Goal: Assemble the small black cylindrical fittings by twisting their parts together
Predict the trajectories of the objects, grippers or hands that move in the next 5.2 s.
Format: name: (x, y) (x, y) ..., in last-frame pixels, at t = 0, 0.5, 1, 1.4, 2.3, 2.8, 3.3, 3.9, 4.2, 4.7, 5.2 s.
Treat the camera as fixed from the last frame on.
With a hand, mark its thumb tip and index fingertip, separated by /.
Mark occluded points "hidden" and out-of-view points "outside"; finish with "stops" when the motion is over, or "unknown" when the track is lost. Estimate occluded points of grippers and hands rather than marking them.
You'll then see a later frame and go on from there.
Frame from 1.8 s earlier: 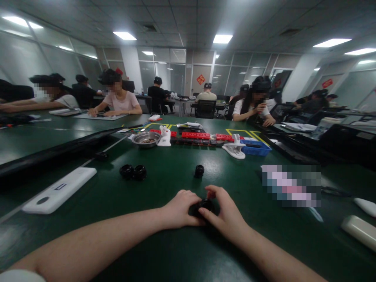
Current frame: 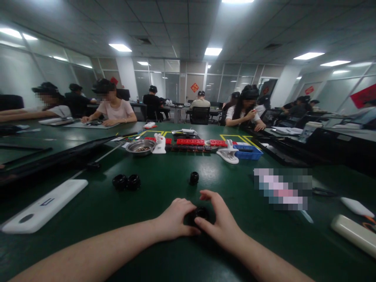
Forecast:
right hand: (200, 219)/(199, 194) (201, 216)/(199, 197) (201, 216)/(199, 197) (202, 217)/(200, 194) (199, 219)/(199, 192) (211, 190)/(211, 187) (202, 220)/(200, 195) (201, 222)/(199, 197) (199, 221)/(200, 200) (202, 220)/(199, 201) (203, 222)/(196, 203)

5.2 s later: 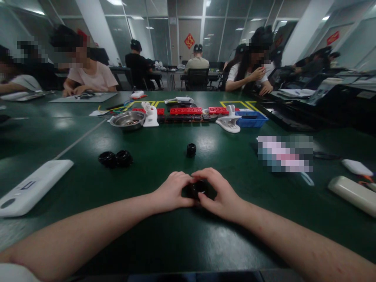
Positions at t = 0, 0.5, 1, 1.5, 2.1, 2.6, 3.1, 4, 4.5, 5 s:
right hand: (202, 195)/(193, 177) (204, 197)/(194, 172) (203, 199)/(195, 172) (200, 196)/(195, 168) (196, 192)/(198, 168) (196, 190)/(198, 168) (195, 192)/(196, 172) (198, 191)/(196, 173) (199, 195)/(192, 178) (200, 193)/(193, 175)

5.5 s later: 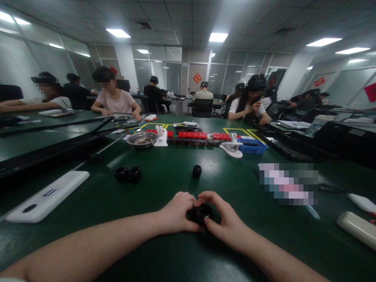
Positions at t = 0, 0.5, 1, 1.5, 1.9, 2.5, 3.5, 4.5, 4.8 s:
right hand: (208, 219)/(199, 199) (208, 220)/(199, 201) (211, 222)/(198, 197) (209, 224)/(198, 198) (201, 219)/(198, 195) (209, 221)/(198, 195) (208, 212)/(205, 193) (204, 213)/(203, 193) (208, 217)/(200, 191)

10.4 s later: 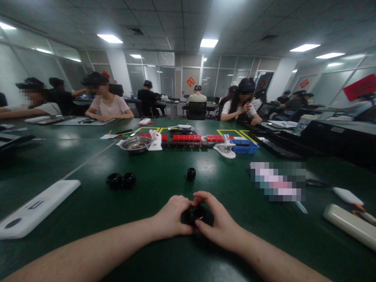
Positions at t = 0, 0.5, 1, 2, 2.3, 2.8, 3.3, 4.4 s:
black cylindrical fitting: (197, 215) (183, 209) (109, 200) (102, 196) stops
black cylindrical fitting: (191, 174) (191, 174) (191, 174) (191, 174) (192, 178) (196, 211) stops
left hand: (196, 232)/(195, 213) (186, 225)/(180, 212) (113, 210)/(108, 205) (194, 181)/(183, 171) (200, 185)/(190, 181) (201, 231)/(196, 208) (200, 225)/(193, 210) (201, 230)/(194, 209)
right hand: (201, 222)/(194, 195) (203, 209)/(203, 184) (203, 206)/(202, 184) (210, 193)/(210, 177) (212, 189)/(212, 175) (200, 215)/(198, 190) (198, 219)/(194, 190) (200, 217)/(192, 197)

